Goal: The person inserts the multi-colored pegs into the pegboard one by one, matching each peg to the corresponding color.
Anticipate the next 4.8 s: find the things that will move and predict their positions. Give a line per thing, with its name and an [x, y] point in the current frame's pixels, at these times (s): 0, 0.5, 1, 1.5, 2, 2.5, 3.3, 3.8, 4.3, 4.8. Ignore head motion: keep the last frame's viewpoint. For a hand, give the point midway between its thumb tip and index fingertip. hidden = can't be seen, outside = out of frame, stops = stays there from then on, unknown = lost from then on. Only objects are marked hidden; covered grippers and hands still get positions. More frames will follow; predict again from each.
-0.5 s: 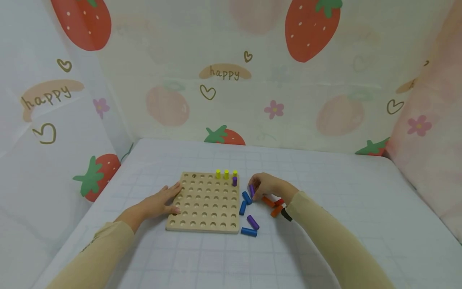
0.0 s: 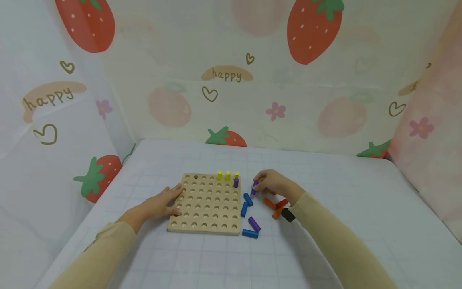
purple peg: [255, 188] [249, 177] [243, 174] [235, 174] [230, 178] [230, 181] stops
right hand: [249, 182] [246, 171] [241, 168] [235, 167] [229, 172] [227, 175] [232, 171] [241, 182] [244, 198] [249, 211]

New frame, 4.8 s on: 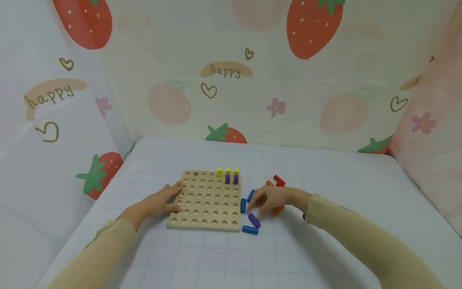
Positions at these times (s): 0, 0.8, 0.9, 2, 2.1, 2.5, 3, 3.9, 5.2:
purple peg: [254, 220] [254, 220] [254, 219] [252, 216] [248, 222] [246, 240] [252, 226] [235, 178] [222, 175]
blue peg: [250, 230] [250, 230] [250, 230] [250, 230] [250, 230] [246, 248] [247, 242] stops
right hand: [249, 207] [247, 214] [247, 214] [250, 210] [247, 215] [247, 230] [251, 218] [234, 173] [221, 171]

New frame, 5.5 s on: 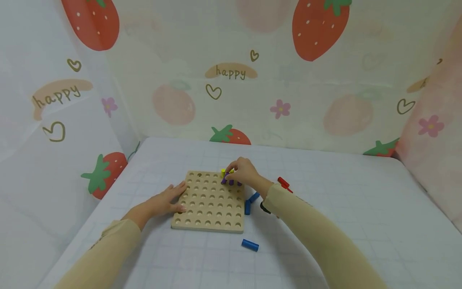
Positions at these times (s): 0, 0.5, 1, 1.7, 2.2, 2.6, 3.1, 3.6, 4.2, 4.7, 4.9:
blue peg: [254, 197] [254, 197] [254, 197] [254, 197] [254, 197] [254, 196] [254, 194] [259, 185] [255, 182] [248, 181] [245, 181]
right hand: [223, 173] [221, 173] [231, 169] [252, 182] [253, 188] [253, 189] [254, 188] [256, 178] [254, 175] [247, 175] [244, 176]

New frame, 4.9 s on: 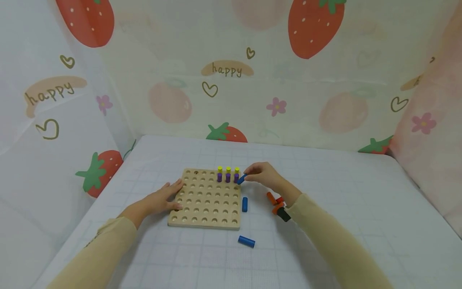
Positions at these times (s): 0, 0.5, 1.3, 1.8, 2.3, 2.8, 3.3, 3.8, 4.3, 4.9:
right hand: [240, 174] [238, 177] [237, 178] [236, 178] [234, 177] [240, 177] [243, 186] [241, 196] stops

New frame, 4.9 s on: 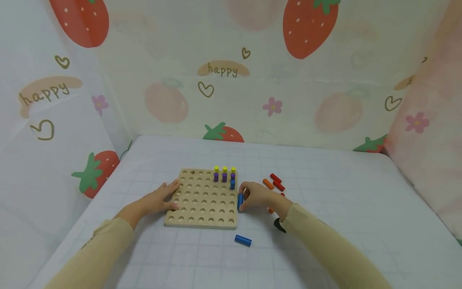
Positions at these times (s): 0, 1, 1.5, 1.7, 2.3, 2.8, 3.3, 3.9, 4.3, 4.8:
blue peg: [240, 201] [241, 189] [234, 181] [231, 179] [227, 181] [225, 183] stops
right hand: [236, 198] [237, 183] [232, 173] [231, 172] [225, 176] [223, 178] [222, 177] [222, 176] [226, 177] [229, 189]

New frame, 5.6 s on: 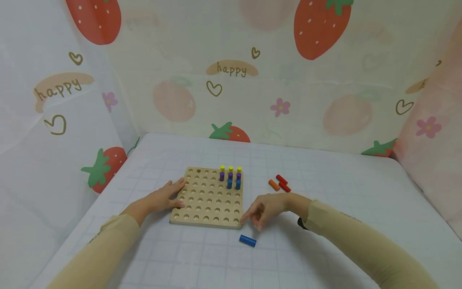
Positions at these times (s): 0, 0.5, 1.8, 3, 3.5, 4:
blue peg: [248, 241] [248, 241] [252, 233] [248, 202] [240, 181] [234, 177]
right hand: [244, 220] [244, 231] [248, 225] [245, 196] [239, 176] [235, 170]

